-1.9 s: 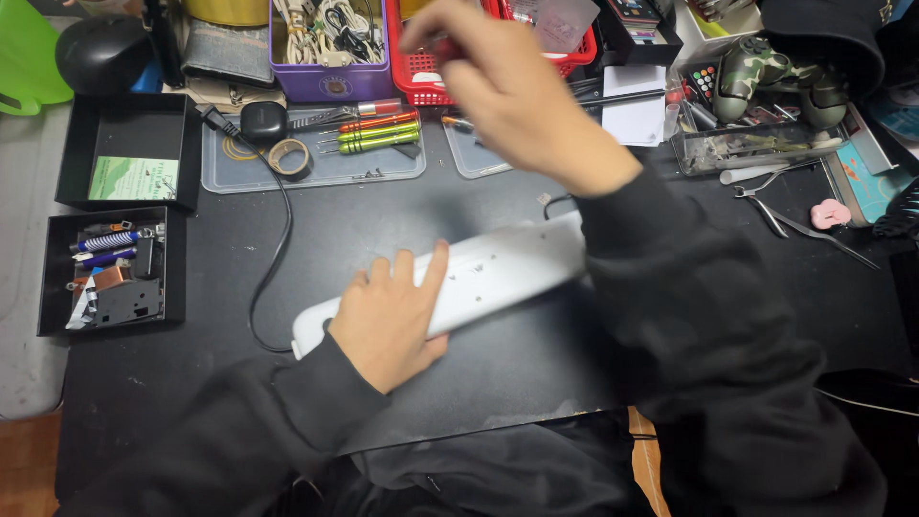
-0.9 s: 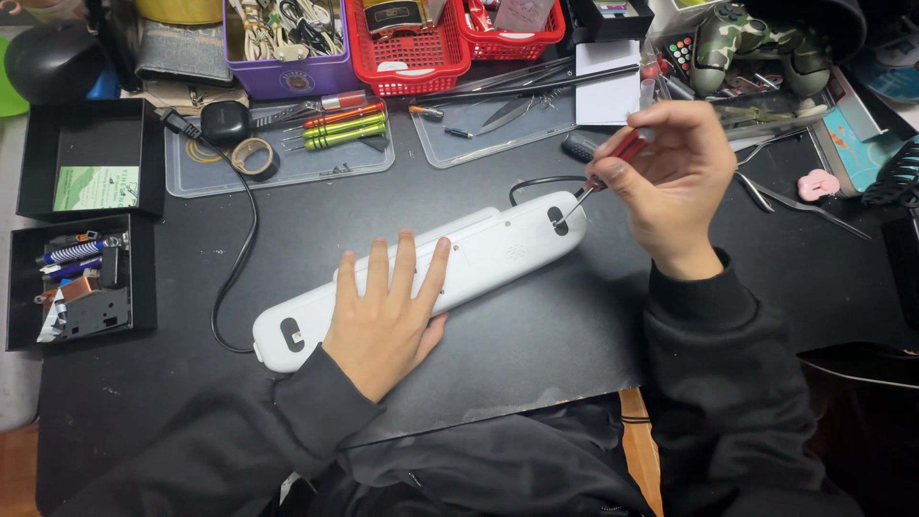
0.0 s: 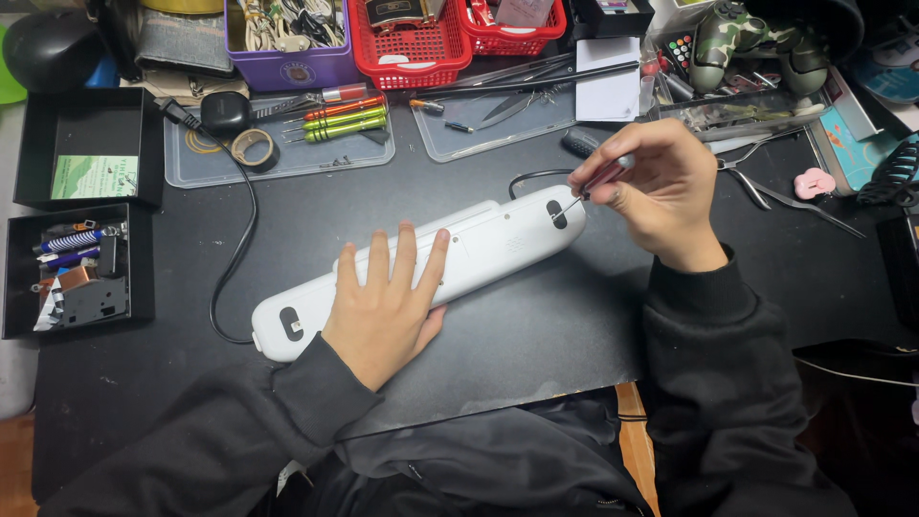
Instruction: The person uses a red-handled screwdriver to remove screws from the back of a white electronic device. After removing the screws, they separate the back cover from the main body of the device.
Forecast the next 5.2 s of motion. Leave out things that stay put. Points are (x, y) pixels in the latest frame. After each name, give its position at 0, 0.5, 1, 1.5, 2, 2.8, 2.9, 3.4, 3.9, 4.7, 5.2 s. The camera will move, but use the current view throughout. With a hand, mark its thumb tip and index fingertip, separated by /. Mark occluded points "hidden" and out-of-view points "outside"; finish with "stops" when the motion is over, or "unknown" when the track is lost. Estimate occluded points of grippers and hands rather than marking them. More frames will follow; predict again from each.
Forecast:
right hand: (590, 187)/(608, 147) (578, 180)/(636, 134) (578, 189)/(630, 139) (575, 199)/(628, 153) (581, 194)/(609, 152) (576, 191)/(598, 155) (580, 192)/(596, 158) (599, 168)/(601, 130) (583, 181)/(610, 112) (595, 167)/(620, 109) (612, 168)/(622, 127)

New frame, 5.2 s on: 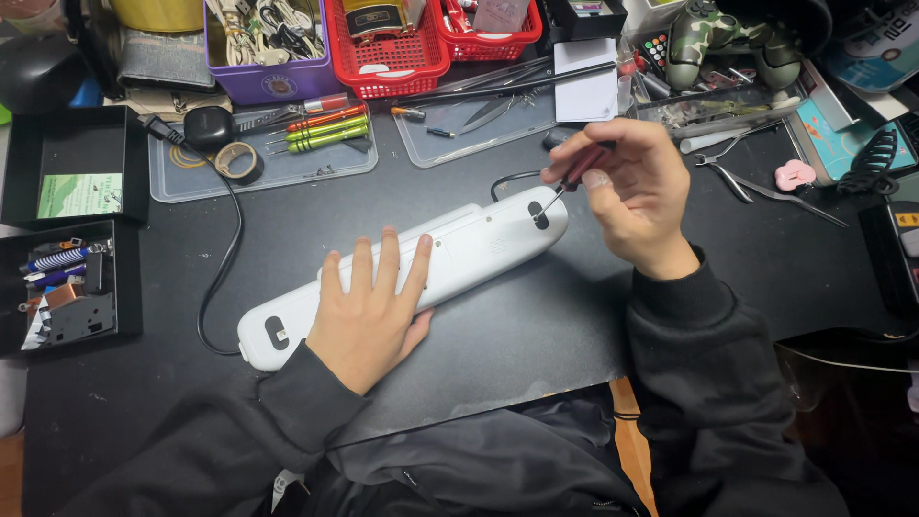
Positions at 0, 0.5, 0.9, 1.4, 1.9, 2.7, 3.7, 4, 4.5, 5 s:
right hand: (585, 167)/(592, 127) (563, 175)/(596, 101) (577, 169)/(604, 105) (569, 169)/(595, 120) (598, 165)/(600, 120) (570, 167)/(601, 126) (599, 149)/(624, 87) (587, 166)/(606, 118) (607, 150)/(611, 110) (626, 150)/(619, 112)

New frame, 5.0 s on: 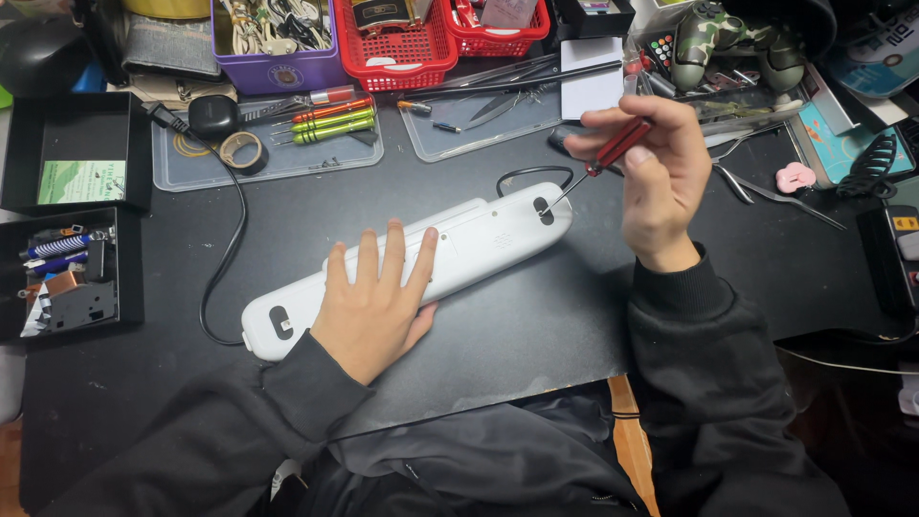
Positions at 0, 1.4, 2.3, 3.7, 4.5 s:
red-handled screwdriver: (600, 161) (603, 148) (595, 147) (576, 139) (572, 141)
left hand: (433, 303)/(431, 233) (432, 303)/(431, 233) (433, 303)/(432, 233) (436, 314)/(442, 242) (487, 319)/(442, 242)
right hand: (635, 146)/(629, 108) (620, 136)/(646, 84) (609, 132)/(629, 86) (580, 121)/(582, 78) (573, 122)/(574, 89)

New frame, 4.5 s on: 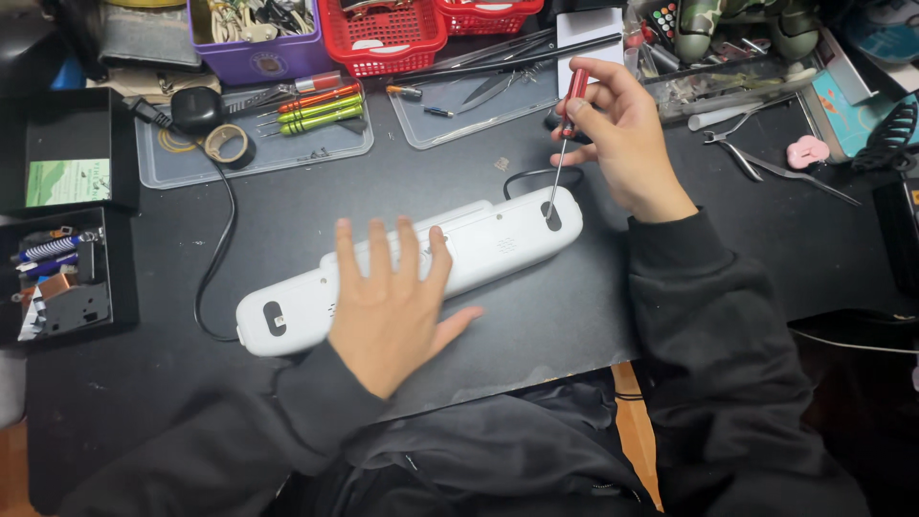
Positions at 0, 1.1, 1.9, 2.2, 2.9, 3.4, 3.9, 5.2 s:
red-handled screwdriver: (569, 122) (571, 118) (573, 117) (574, 117) (583, 108) (583, 109) (596, 103) (612, 95)
left hand: (484, 311)/(434, 233) (541, 224)/(550, 247) (525, 214)/(546, 225) (528, 214)/(545, 225) (537, 215)/(551, 236) (539, 221)/(554, 242) (532, 218)/(561, 219) (315, 142)/(315, 107)
right hand: (569, 102)/(570, 66) (570, 104)/(573, 66) (572, 103)/(577, 68) (571, 105)/(577, 67) (582, 99)/(590, 53) (582, 98)/(587, 54) (597, 84)/(607, 45) (621, 72)/(632, 33)

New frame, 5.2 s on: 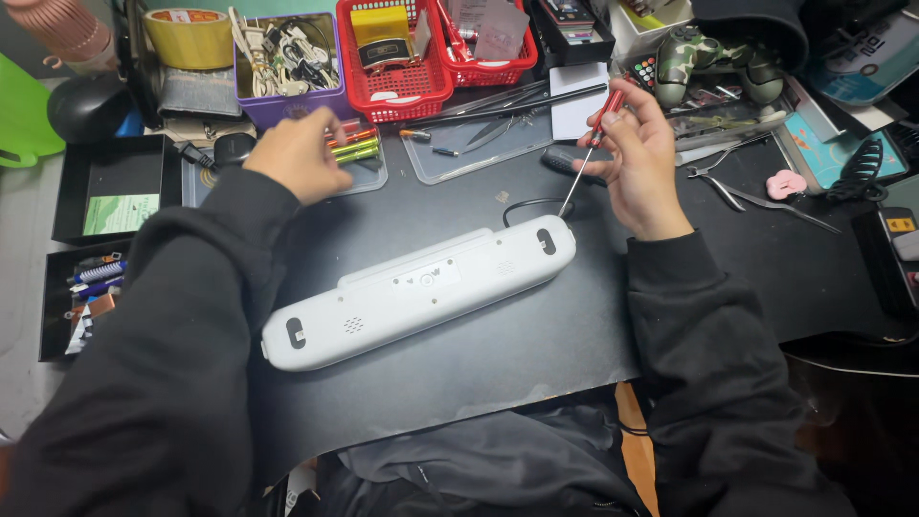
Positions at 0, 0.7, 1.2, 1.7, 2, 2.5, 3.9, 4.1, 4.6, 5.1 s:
white electronic device with black cord: (422, 293) (422, 293) (422, 290) (423, 271) (425, 265) (418, 299) (437, 278) (437, 279) (420, 263) (410, 257)
red-handled screwdriver: (597, 135) (597, 135) (582, 190) (574, 206) (569, 212) stops
left hand: (337, 177)/(338, 148) (328, 174)/(325, 159) (384, 366)/(375, 261) (354, 320)/(383, 234) (361, 257)/(393, 242) (367, 294)/(400, 299) (373, 283)/(407, 289) (373, 283)/(403, 290) (356, 256)/(221, 253) (426, 300)/(356, 235)
right hand: (604, 116)/(612, 83) (603, 117)/(612, 85) (569, 193)/(563, 153) (562, 207)/(557, 175) (537, 192)/(532, 169) (520, 307)/(452, 264) (485, 311)/(482, 262) (481, 309)/(476, 264) (487, 312)/(475, 264) (459, 300)/(450, 254)

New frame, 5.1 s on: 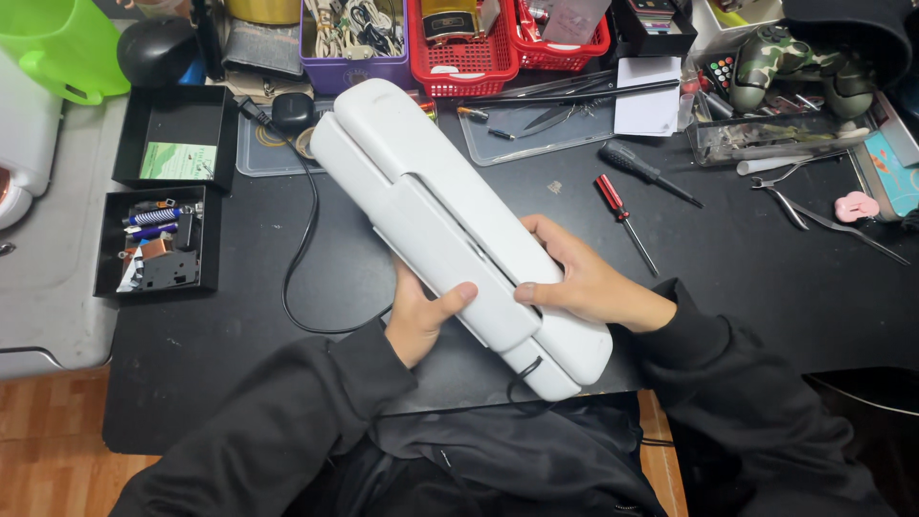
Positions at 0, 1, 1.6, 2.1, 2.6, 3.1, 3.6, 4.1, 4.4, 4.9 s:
white electronic device with black cord: (457, 238) (429, 235) (417, 222) (421, 215) (422, 205) (415, 227) (417, 238) (416, 240) (417, 238) (429, 242)
left hand: (476, 284)/(409, 209) (456, 261)/(400, 200) (453, 261)/(373, 191) (457, 259)/(371, 186) (453, 261)/(370, 180) (464, 285)/(411, 209) (480, 306)/(446, 226) (484, 317)/(463, 259) (487, 311)/(467, 257) (490, 303)/(464, 254)
right hand: (512, 287)/(502, 240) (521, 347)/(489, 230) (520, 324)/(492, 217) (522, 314)/(507, 205) (524, 311)/(514, 201) (520, 349)/(492, 227) (520, 353)/(489, 242) (526, 364)/(493, 250) (530, 360)/(501, 247) (549, 347)/(510, 236)

